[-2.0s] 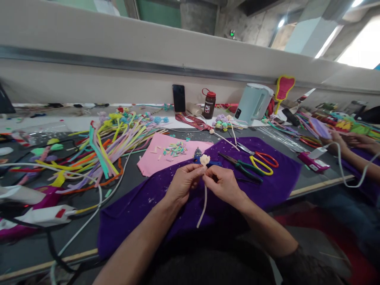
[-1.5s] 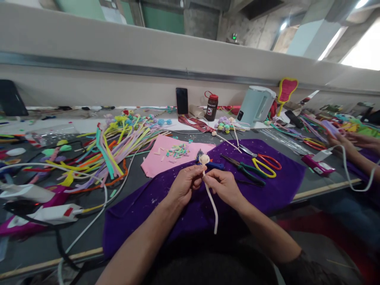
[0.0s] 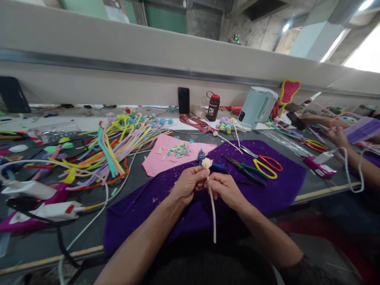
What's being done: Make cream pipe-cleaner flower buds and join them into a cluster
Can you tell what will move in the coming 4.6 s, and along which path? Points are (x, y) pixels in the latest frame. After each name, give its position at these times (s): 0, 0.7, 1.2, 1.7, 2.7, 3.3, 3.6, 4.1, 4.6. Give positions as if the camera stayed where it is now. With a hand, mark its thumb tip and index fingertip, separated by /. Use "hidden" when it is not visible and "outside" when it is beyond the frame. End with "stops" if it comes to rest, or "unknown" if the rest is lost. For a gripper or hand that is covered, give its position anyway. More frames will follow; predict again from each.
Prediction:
cream pipe-cleaner flower bud with stem: (207, 165) (211, 163) (207, 165) (206, 165) (219, 178) (222, 178) (222, 177) (219, 173) (217, 171)
left hand: (211, 171)/(206, 178) (211, 171)/(212, 176) (209, 170)/(208, 176) (210, 171)/(205, 179) (217, 185)/(214, 190) (218, 179)/(218, 190) (219, 184)/(221, 191) (219, 181)/(214, 186) (217, 178)/(212, 185)
right hand: (209, 183)/(208, 189) (212, 180)/(209, 186) (208, 182)/(205, 188) (209, 179)/(207, 188) (219, 187)/(213, 176) (223, 184)/(218, 176) (223, 184)/(218, 175) (225, 175)/(224, 177) (216, 177)/(215, 176)

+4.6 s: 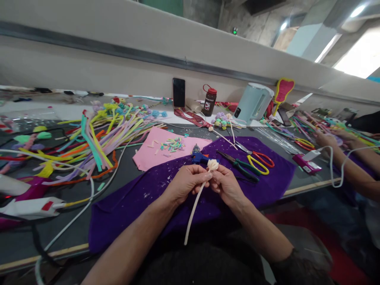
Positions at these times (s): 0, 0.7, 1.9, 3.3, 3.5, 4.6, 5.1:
cream pipe-cleaner flower bud with stem: (213, 166) (200, 156) (199, 157) (201, 154) (200, 156) (202, 154) (200, 158)
left hand: (212, 174)/(207, 180) (205, 165)/(206, 164) (204, 165)/(205, 165) (206, 167)/(208, 164) (203, 164)/(206, 164) (200, 161)/(203, 172) (203, 164)/(204, 170)
right hand: (211, 172)/(209, 172) (204, 170)/(204, 174) (204, 170)/(205, 176) (206, 170)/(205, 174) (205, 171)/(203, 175) (206, 168)/(203, 174) (204, 172)/(200, 179)

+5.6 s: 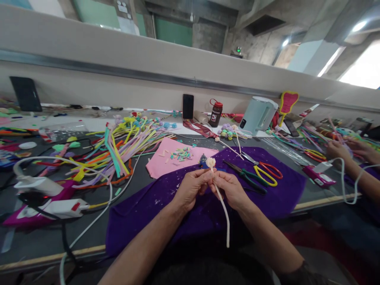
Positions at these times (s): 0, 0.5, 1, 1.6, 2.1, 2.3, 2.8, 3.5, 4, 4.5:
cream pipe-cleaner flower bud with stem: (211, 164) (210, 167) (209, 166) (229, 155) (228, 162) (228, 162) (218, 159) (197, 158) stops
scissors with red and yellow handles: (261, 169) (261, 169) (261, 169) (262, 166) (267, 167) (281, 164) (269, 145) (222, 169) (218, 171) (216, 171)
left hand: (212, 173)/(215, 175) (213, 174)/(212, 181) (212, 173)/(210, 178) (233, 162)/(233, 166) (231, 167)/(233, 172) (231, 167)/(234, 171) (222, 165)/(223, 168) (203, 164)/(205, 166) (204, 165)/(205, 171) (204, 166)/(207, 169)
right hand: (214, 178)/(211, 185) (212, 180)/(208, 187) (223, 188)/(215, 189) (267, 171)/(265, 164) (273, 173)/(270, 157) (280, 170)/(283, 155) (262, 161)/(252, 135) (217, 182)/(215, 156) (215, 184)/(215, 158) (214, 185)/(213, 159)

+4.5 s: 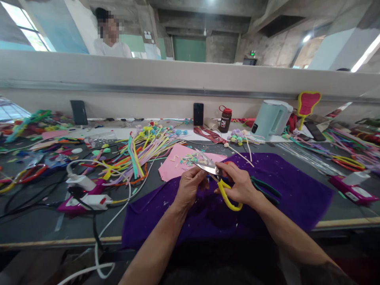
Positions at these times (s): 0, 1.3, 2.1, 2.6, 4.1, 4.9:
cream pipe-cleaner flower bud with stem: (201, 165) (200, 163) (200, 162) (210, 166) (205, 168) (208, 171)
scissors with red and yellow handles: (218, 177) (219, 176) (230, 172) (228, 169) (233, 175) (225, 165)
left hand: (207, 171)/(210, 174) (206, 170)/(208, 176) (205, 169)/(209, 170) (213, 173)/(216, 173) (209, 173)/(209, 181) (212, 176)/(209, 188)
right hand: (217, 191)/(216, 165) (218, 188)/(216, 165) (223, 180)/(223, 161) (216, 182)/(218, 166) (223, 185)/(225, 165) (213, 172)/(219, 155)

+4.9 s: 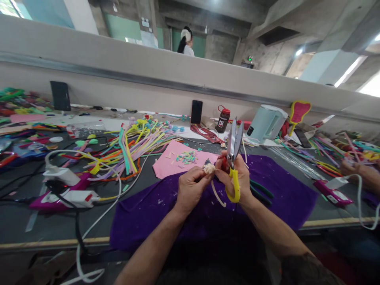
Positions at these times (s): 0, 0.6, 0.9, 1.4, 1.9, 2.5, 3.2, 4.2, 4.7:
scissors with red and yellow handles: (232, 165) (234, 179) (235, 191) (229, 189) (227, 188) (227, 187) (240, 186) (227, 187) (227, 187)
left hand: (214, 175)/(209, 187) (211, 174)/(207, 185) (215, 177)/(214, 183) (214, 178)/(215, 181) (213, 178)/(212, 185) (213, 177)/(211, 185) (210, 173)/(212, 174) (213, 176)/(211, 186) (213, 176)/(209, 186)
right hand: (216, 171)/(223, 154) (221, 192)/(225, 164) (227, 204)/(230, 176) (222, 199)/(225, 175) (222, 197)/(223, 176) (221, 198)/(223, 176) (230, 197)/(232, 175) (222, 198)/(226, 176) (223, 197)/(225, 176)

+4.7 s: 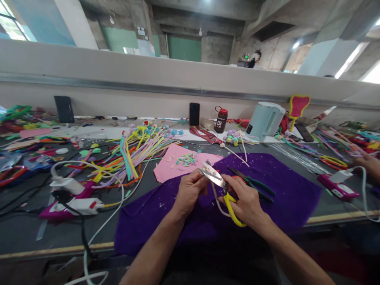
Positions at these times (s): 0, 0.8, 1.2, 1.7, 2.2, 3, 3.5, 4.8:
cream pipe-cleaner flower bud with stem: (205, 171) (205, 171) (205, 171) (207, 170) (209, 174) stops
scissors with red and yellow handles: (225, 188) (226, 186) (228, 188) (234, 188) (235, 192) (234, 192) (236, 193) (232, 189)
left hand: (210, 177)/(207, 188) (210, 177)/(208, 186) (210, 176)/(210, 185) (212, 177)/(216, 178) (215, 179)/(215, 188) (217, 183)/(216, 194) stops
right hand: (222, 197)/(223, 177) (226, 196)/(224, 177) (227, 196)/(226, 178) (228, 199)/(229, 179) (231, 203)/(232, 181) (231, 204)/(231, 181) (232, 204)/(232, 181) (230, 201)/(230, 179)

